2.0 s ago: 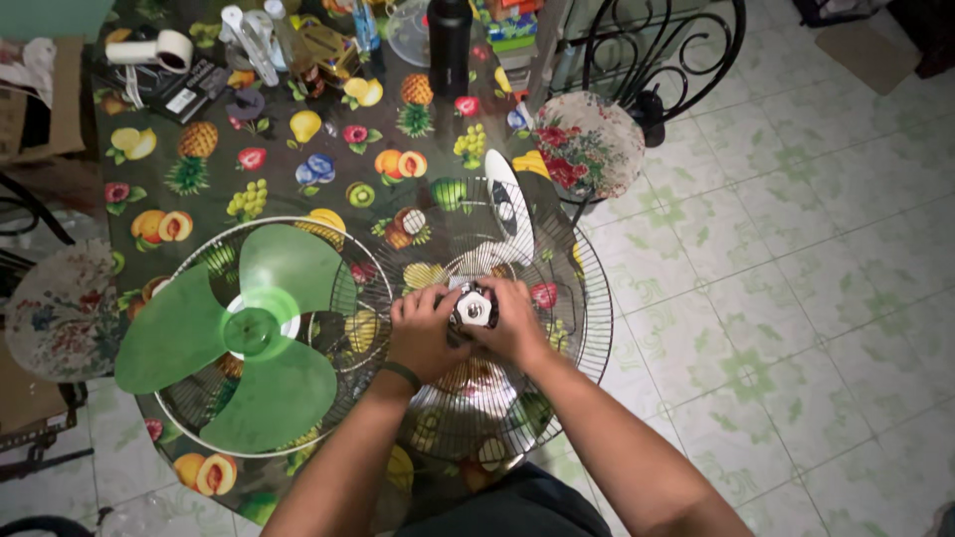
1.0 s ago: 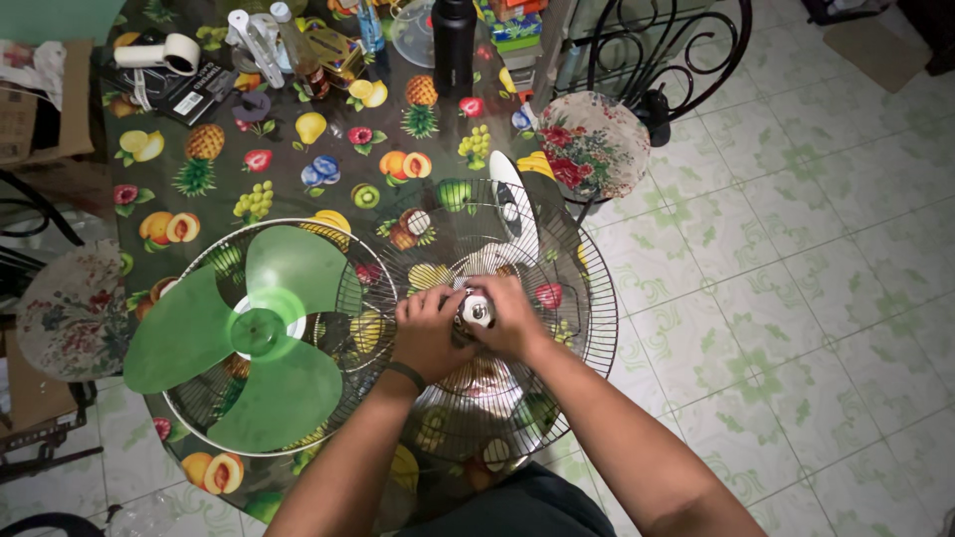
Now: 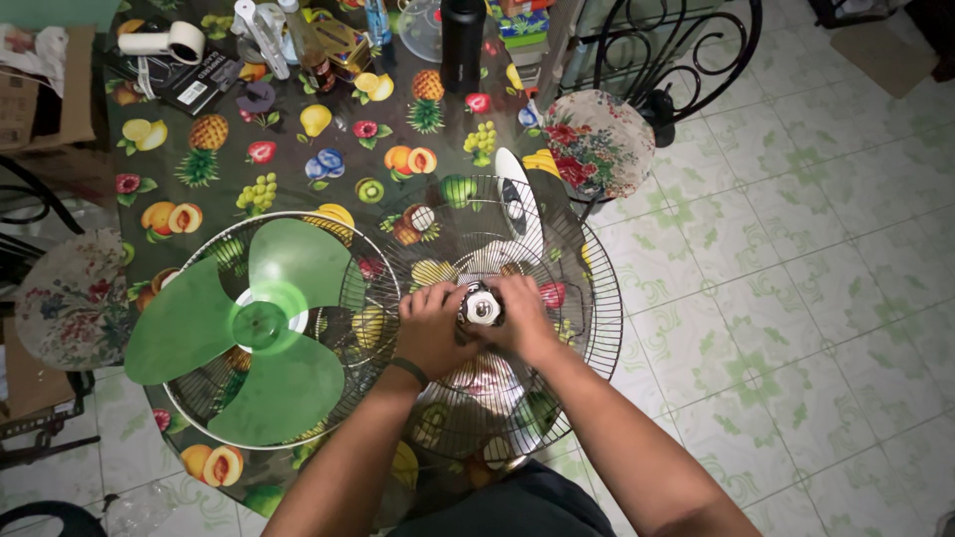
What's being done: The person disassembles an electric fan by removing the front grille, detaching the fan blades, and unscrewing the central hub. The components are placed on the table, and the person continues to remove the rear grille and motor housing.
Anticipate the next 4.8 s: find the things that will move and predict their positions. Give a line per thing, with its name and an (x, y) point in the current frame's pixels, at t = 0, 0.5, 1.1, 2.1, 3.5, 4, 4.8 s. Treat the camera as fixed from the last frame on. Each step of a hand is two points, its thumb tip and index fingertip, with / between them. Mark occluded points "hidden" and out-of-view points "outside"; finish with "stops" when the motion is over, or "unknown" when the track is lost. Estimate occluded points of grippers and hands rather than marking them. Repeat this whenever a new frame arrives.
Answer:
white plastic lock nut: (482, 307) (477, 309) (478, 305) (475, 305) (436, 340) (376, 327) (282, 316)
left hand: (483, 346)/(463, 287) (476, 342)/(463, 286) (480, 343)/(462, 284) (480, 344)/(462, 288) (431, 339)/(430, 318) (363, 331)/(357, 313) (261, 318)/(250, 316)
right hand: (480, 333)/(486, 282) (480, 332)/(472, 282) (479, 327)/(474, 281) (469, 326)/(474, 273) (500, 346)/(512, 300) (508, 351)/(510, 321) (407, 368)/(401, 341)

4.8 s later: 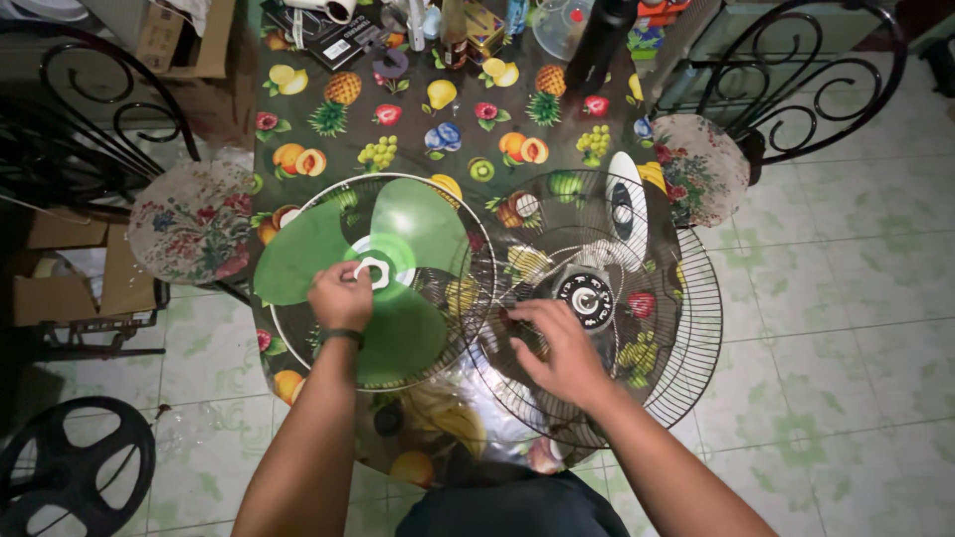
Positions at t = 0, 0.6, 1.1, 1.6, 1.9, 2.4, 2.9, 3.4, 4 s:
black wire rear fan grille: (585, 303) (585, 303) (585, 303) (585, 303) (585, 303) (591, 309) (594, 302) (610, 283) (589, 231)
left hand: (365, 269)/(355, 265) (371, 270)/(357, 267) (387, 270)/(380, 268) (464, 314)/(450, 293) (488, 320)/(459, 277) (495, 305)/(468, 266) (465, 303)/(459, 270) (463, 276)/(461, 240) (468, 237)/(439, 206)
right hand: (517, 344)/(516, 317) (454, 328)/(461, 285) (474, 321)/(483, 281) (651, 321)/(661, 301) (696, 338)/(717, 315) (708, 345)/(717, 330) (725, 346)/(720, 327) (741, 332)/(733, 321) (722, 278)/(709, 272)

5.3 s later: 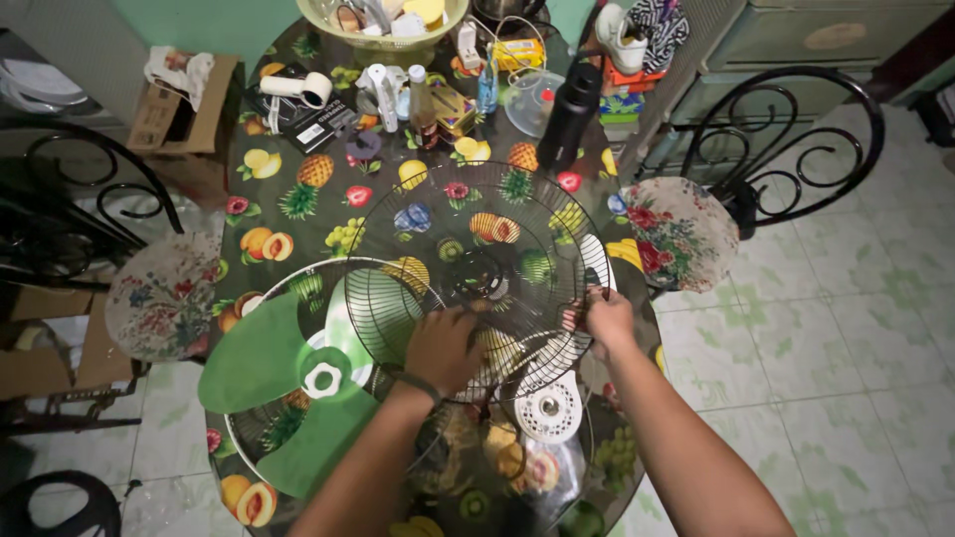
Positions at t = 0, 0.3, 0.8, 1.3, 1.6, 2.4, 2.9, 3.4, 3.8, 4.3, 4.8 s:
black wire rear fan grille: (475, 277) (467, 266) (471, 257) stops
left hand: (482, 343)/(474, 317) (482, 323)/(481, 297) (486, 309)/(480, 279) (487, 315)/(479, 288) (487, 316)/(477, 288) (464, 320)/(459, 301) (419, 369)/(430, 355) (417, 394)/(429, 377) (423, 381)/(428, 367) (432, 366)/(436, 353) (436, 329)/(439, 320)
right hand: (592, 286)/(586, 291) (580, 280)/(573, 285) (573, 293)/(571, 290) (576, 292)/(569, 289) (569, 287)/(565, 291) (574, 306)/(580, 284) (608, 374)/(598, 351) (623, 406)/(613, 384) (605, 397)/(599, 381) (596, 347)/(591, 336) (591, 320)/(590, 310)

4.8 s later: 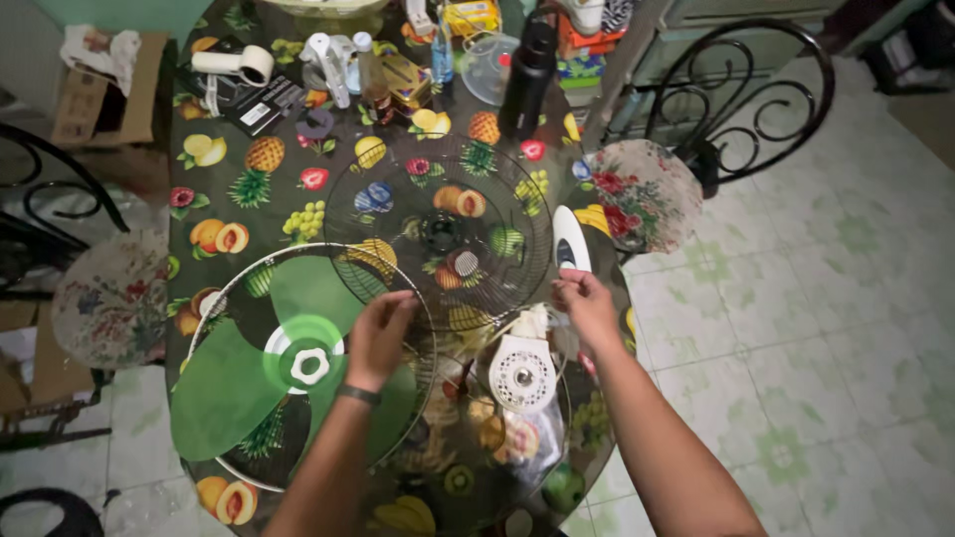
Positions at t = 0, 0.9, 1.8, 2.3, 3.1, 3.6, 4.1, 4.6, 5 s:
black wire rear fan grille: (440, 233) (446, 231) (443, 228) (441, 215) (488, 248) (474, 246) (528, 328) (529, 369) (524, 373)
left hand: (407, 305)/(410, 296) (424, 279)/(424, 275) (409, 267)/(404, 263) (384, 254)/(377, 241) (350, 285)/(351, 272) (324, 300)/(329, 285) (371, 373)/(377, 357) (387, 402)/(389, 383) (393, 408)/(390, 386)
right hand: (563, 283)/(561, 274) (553, 269)/(554, 275) (543, 263)/(533, 259) (551, 256)/(546, 242) (608, 289)/(605, 278) (631, 297)/(631, 282) (678, 383)/(671, 362) (672, 411)/(660, 398) (656, 419)/(645, 406)

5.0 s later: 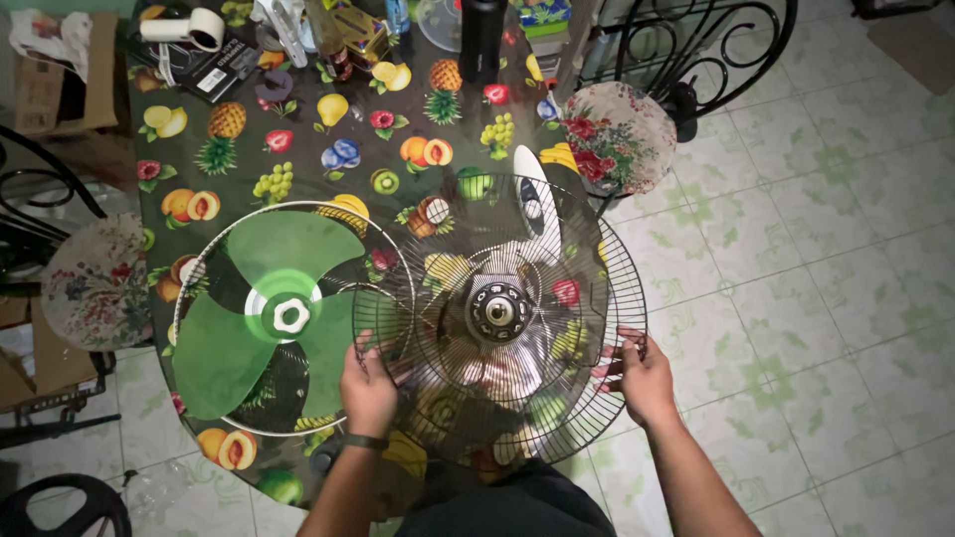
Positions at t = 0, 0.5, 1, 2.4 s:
left hand: (372, 352)/(368, 333) (395, 357)/(349, 322) (415, 362)/(390, 325) (485, 359)/(484, 321)
right hand: (628, 342)/(619, 333) (625, 343)/(616, 332) (624, 343)/(620, 333) (612, 344)/(652, 307)

